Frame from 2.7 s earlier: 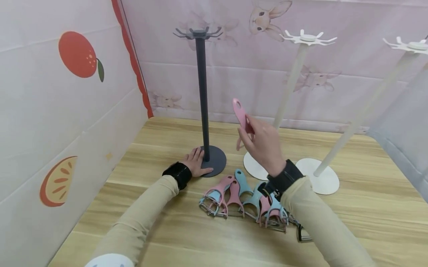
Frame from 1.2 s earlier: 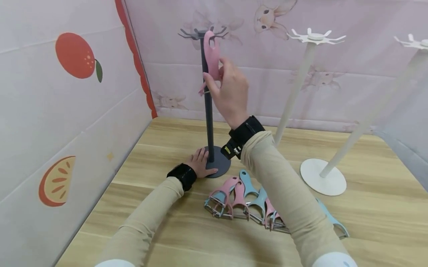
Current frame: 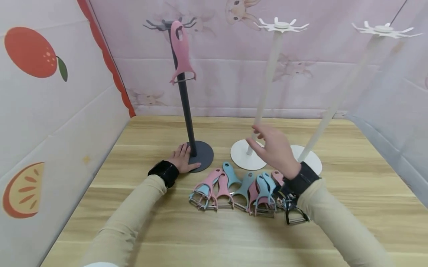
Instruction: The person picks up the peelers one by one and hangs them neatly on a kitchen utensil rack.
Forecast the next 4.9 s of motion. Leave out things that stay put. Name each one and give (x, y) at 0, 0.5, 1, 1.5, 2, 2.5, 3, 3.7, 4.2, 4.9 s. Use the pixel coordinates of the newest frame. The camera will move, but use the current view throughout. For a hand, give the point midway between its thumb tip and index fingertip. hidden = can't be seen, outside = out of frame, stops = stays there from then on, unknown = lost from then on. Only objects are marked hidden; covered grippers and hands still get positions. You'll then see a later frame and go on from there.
pink peeler: (280, 179) (280, 179) (279, 180) (278, 178) (267, 163) (244, 129) (225, 91) (206, 46) (192, 49) (193, 50)
right hand: (246, 133) (281, 163) (276, 178) (278, 182) (265, 167) (241, 130) (223, 95) (205, 53) (190, 55) (203, 76)

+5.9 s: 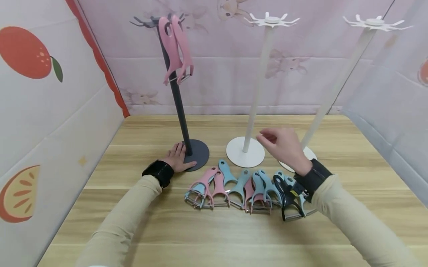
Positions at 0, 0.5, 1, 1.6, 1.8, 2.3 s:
blue peeler: (300, 194) (300, 194) (293, 188) (292, 172) (280, 162) (240, 129)
right hand: (255, 134) (279, 172) (291, 193) (289, 176) (275, 164) (237, 130)

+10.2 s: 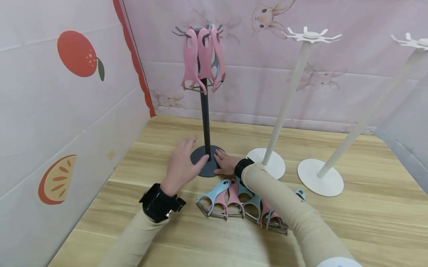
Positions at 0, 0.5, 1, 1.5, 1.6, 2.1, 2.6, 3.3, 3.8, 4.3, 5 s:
blue peeler: (215, 194) (215, 194) (218, 191) (218, 191) (217, 191) (210, 183) (194, 142) (176, 86) (169, 61) (173, 53) (180, 60)
left hand: (200, 146) (212, 180) (216, 193) (214, 196) (213, 197) (206, 184) (191, 146) (174, 92) (167, 68) (169, 62) (171, 73)

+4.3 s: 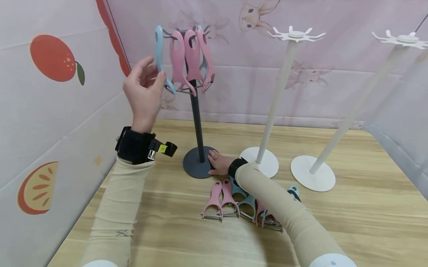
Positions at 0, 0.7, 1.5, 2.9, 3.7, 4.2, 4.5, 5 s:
blue peeler: (160, 56) (167, 62) stops
black peeler: hidden hidden hidden (302, 214) (300, 211) (302, 186) (300, 153) (298, 101)
left hand: (156, 64) (159, 75) (191, 139) (237, 162) unknown

